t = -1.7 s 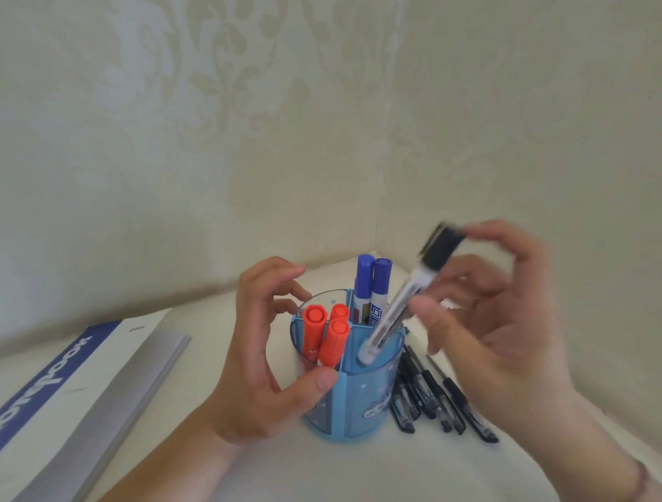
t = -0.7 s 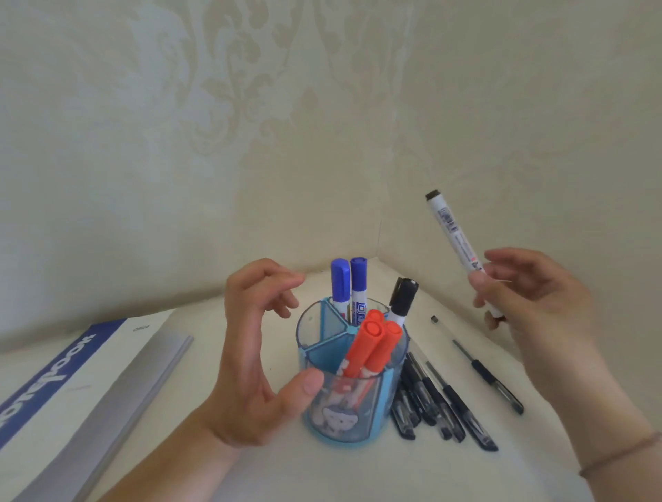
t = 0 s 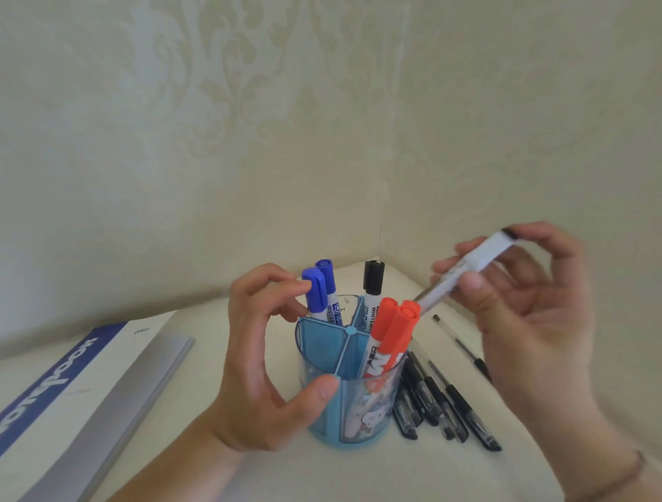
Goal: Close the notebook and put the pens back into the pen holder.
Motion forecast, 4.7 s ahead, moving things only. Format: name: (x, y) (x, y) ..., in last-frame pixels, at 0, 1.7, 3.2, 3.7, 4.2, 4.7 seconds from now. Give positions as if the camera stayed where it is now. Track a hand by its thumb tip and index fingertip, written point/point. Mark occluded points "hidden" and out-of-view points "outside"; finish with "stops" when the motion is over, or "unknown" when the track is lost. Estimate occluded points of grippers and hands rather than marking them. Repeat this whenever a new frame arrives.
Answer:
blue pen holder: (350, 385) (354, 372) (376, 365) (373, 370) (362, 375) (360, 374)
white marker with black end: (462, 270) (333, 291) (333, 291) (333, 291) (333, 291) hidden
black gel pen: (477, 361) (422, 310) (367, 316) (367, 316) (367, 316) hidden
black gel pen: (458, 401) (458, 401) (507, 259) (446, 286) (402, 324) hidden
left hand: (328, 365)/(311, 280) (366, 370)/(308, 267) (435, 396)/(423, 325) (372, 358)/(365, 313) (392, 373)/(408, 341) (368, 351)/(362, 335)
right hand: (469, 274)/(513, 235) (406, 300)/(432, 268) (467, 281)/(467, 257) (436, 289)/(516, 206) (410, 340)/(414, 339) (446, 290)/(444, 267)

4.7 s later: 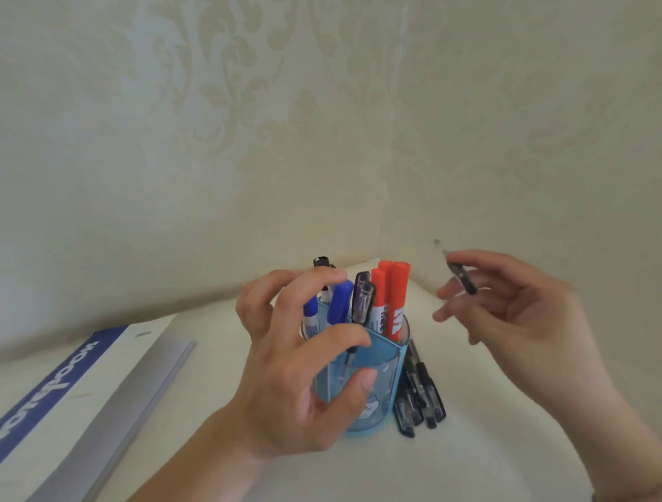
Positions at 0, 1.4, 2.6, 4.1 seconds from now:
black gel pen: hidden (453, 369) (392, 325) hidden
left hand: (370, 352)/(363, 336) (376, 352)/(378, 325) (385, 357)/(375, 324) (384, 358)/(366, 288)
right hand: (447, 291)/(445, 267) (447, 361)/(441, 375) (428, 303)/(424, 291) (413, 344)/(417, 334)

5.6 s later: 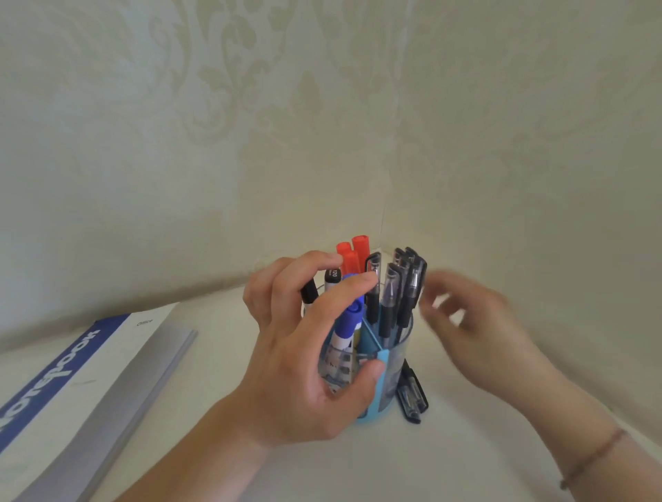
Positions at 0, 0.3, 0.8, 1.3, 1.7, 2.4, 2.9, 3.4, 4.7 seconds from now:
blue pen holder: (370, 362) (368, 361) (369, 360) (371, 358) (366, 359) (366, 351) (390, 298) (387, 239) (385, 240)
black gel pen: (414, 386) (432, 378) (504, 248) (401, 321) hidden hidden hidden hidden hidden
black gel pen: (407, 400) (407, 400) (407, 400) (407, 400) (488, 270) hidden hidden hidden hidden
white and blue notebook: (78, 398) (78, 398) (78, 398) (78, 398) (78, 398) (78, 398) (78, 398) (78, 398) (263, 389)
left hand: (378, 346)/(365, 269) (378, 346)/(365, 270) (380, 347)/(365, 271) (379, 347)/(363, 269) (380, 347)/(364, 269) (353, 348)/(339, 260) (373, 311)/(355, 272) (377, 252)/(367, 227) (235, 478)/(266, 421)
right hand: (420, 302)/(404, 290) (430, 365)/(413, 371) (503, 254)/(577, 191) (421, 410)/(404, 387) (512, 272)/(526, 195) (342, 405)/(375, 271) (372, 328)/(421, 273) (380, 271)/(400, 263) (318, 401)/(337, 345)

